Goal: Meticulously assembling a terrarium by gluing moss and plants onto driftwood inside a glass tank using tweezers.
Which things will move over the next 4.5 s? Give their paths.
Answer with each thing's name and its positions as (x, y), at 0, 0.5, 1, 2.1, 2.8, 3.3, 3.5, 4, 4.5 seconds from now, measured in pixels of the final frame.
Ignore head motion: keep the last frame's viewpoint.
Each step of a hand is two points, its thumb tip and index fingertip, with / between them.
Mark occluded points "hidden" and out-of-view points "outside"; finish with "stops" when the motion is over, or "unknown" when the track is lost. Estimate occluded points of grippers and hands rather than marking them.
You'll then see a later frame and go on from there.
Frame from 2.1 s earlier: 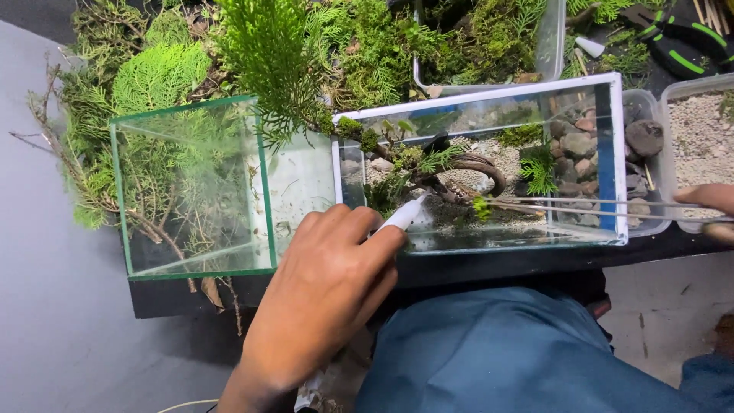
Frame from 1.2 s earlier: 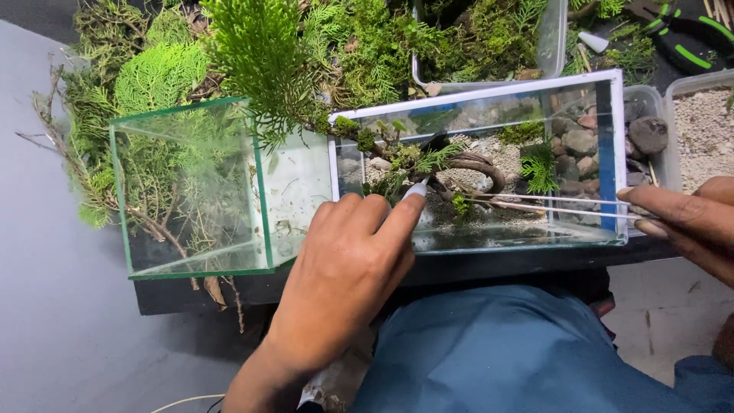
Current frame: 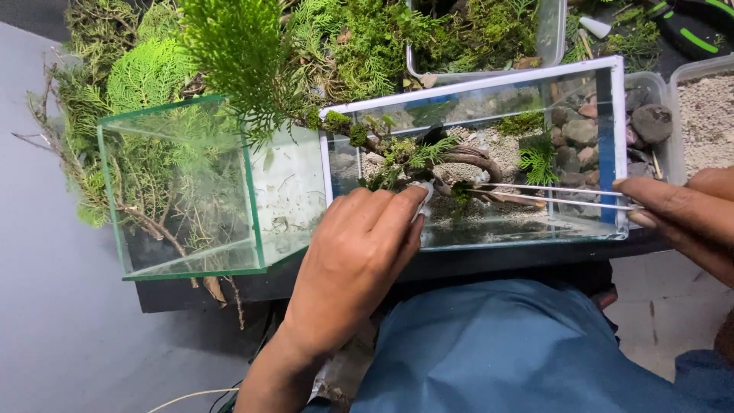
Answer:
white glue bottle: (422, 196) (425, 192) (424, 193) (394, 236) (388, 236) stops
long metal tweezers: (568, 196) (565, 199) (563, 197) (552, 196) (558, 200) (547, 192) stops
small moss tuft: (461, 192) (459, 184) (456, 182) (442, 182) (436, 178) stops
left hand: (420, 219)/(421, 195) (424, 215)/(428, 199) (420, 218)/(424, 199) (385, 261)/(382, 238) (379, 260)/(373, 236) stops
right hand: (657, 220)/(618, 174) (623, 231)/(595, 182) (618, 235)/(590, 176) (608, 234)/(574, 179) (604, 227)/(587, 178) (608, 230)/(576, 170) (621, 233)/(579, 173) (609, 232)/(573, 172) (587, 211)/(573, 171)

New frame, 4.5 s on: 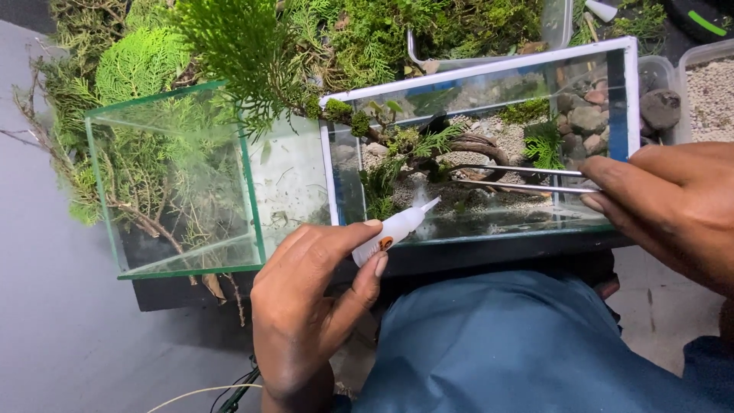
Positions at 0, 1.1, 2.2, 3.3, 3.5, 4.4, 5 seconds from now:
white glue bottle: (391, 232) (399, 238) (349, 256) (320, 253) (324, 262) (345, 269) (344, 268)
long metal tweezers: (553, 180) (562, 189) (555, 203) (617, 6) outside outside outside
left hand: (382, 255)/(374, 231) (381, 261)/(368, 240) (367, 265)/(349, 243) (343, 256)/(313, 240) (353, 247)/(325, 243) (384, 237)/(365, 236) (383, 236)/(363, 235)
right hand: (594, 201)/(580, 161) (620, 217)/(603, 165) (608, 237)/(585, 176) unknown

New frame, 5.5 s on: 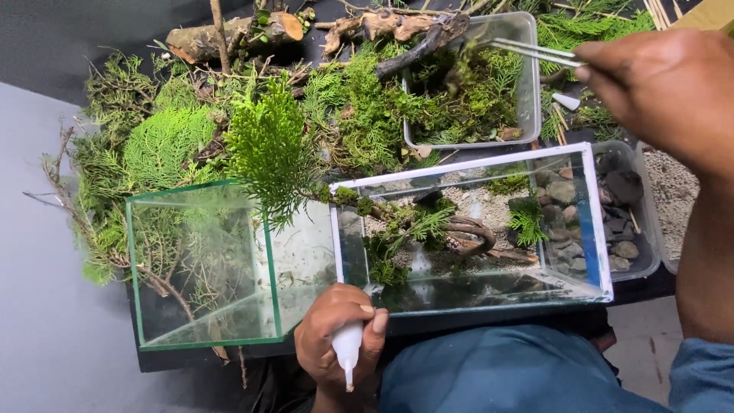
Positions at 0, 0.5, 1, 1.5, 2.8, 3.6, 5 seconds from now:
long metal tweezers: (556, 56) (598, 35) (566, 99) (560, 61) (618, 79) (570, 93) (557, 109)
stringy moss clump: (466, 67) (493, 34) (484, 74) (461, 67) (486, 65) stops
right hand: (576, 70)/(574, 46) (629, 60)/(626, 38) (586, 117)/(585, 86) (582, 75)/(580, 45) (656, 97)/(641, 73) (597, 101)/(588, 80) (587, 117)/(582, 92)

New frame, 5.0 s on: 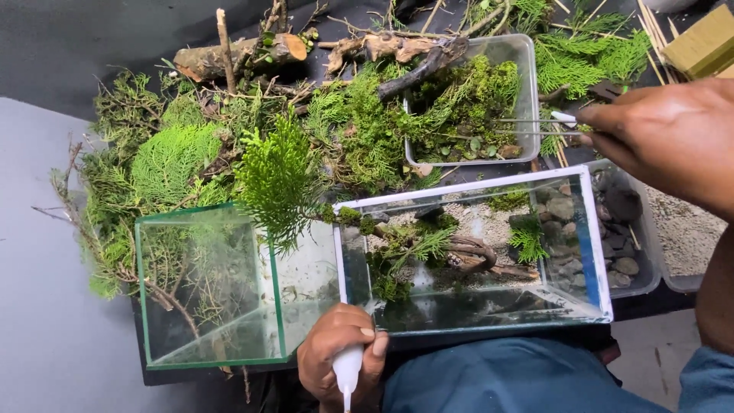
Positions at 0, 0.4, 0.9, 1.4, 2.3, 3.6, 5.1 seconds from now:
white glue bottle: (347, 367) (348, 366) (349, 366) (348, 367) (352, 342) (351, 352) (354, 355)
long metal tweezers: (556, 127) (566, 102) (569, 118) (610, 98) (565, 147) (560, 279) (535, 259)
small dark moss piece: hidden hidden hidden (499, 119) (447, 156) (454, 284) (449, 270)
left hand: (381, 334)/(368, 333) (382, 333)/(368, 331) (382, 335)/(368, 332) (382, 333)/(369, 334) (389, 322)/(379, 315) (385, 322)/(375, 317) (386, 326)/(376, 320)
right hand: (586, 135)/(581, 111) (593, 113)/(594, 82) (600, 122)/(621, 134) (664, 115)/(645, 92) (645, 173)/(613, 132) (667, 393)/(590, 254) (611, 285)/(561, 244)

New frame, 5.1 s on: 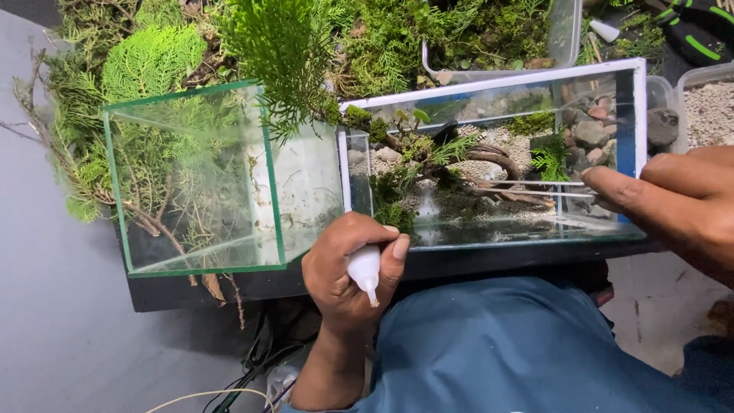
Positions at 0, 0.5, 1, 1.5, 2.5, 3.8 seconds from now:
white glue bottle: (365, 268) (365, 268) (366, 268) (365, 268) (368, 270) (427, 234)
long metal tweezers: (556, 189) (567, 188) (575, 202) (626, 159) hidden (626, 150)
small dark moss piece: (468, 190) (471, 211) (471, 211) (471, 211) (471, 211) (490, 188)
left hand: (402, 239)/(390, 233) (404, 239)/(392, 234) (405, 239)/(393, 234) (404, 238)/(390, 233) (406, 238)/(392, 236) (494, 223)/(490, 174)
right hand: (636, 215)/(589, 170) (654, 240)/(616, 168) (662, 220)/(640, 178) (663, 180)/(655, 152) (633, 149)/(625, 156) (687, 162)/(639, 145)

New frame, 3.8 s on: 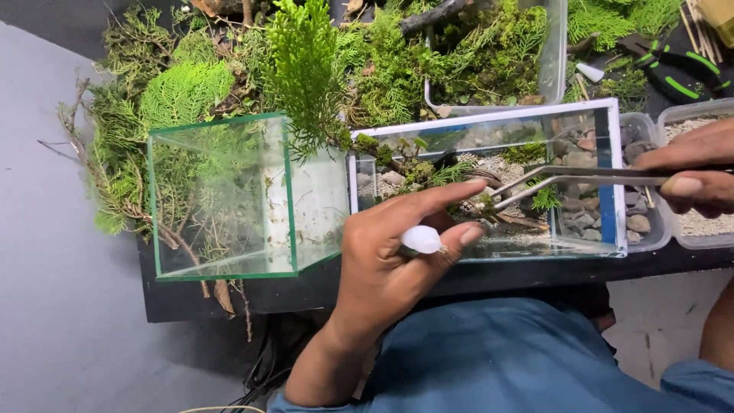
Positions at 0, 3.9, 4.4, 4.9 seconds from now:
white glue bottle: (421, 240) (505, 152) (510, 157) (521, 158)
left hand: (478, 231)/(475, 189) (504, 168)/(508, 125) (496, 164)/(503, 131) (488, 151)/(497, 135)
right hand: (670, 187)/(626, 172) (700, 209)/(699, 162) (698, 212)/(688, 172) (697, 218)/(688, 177)

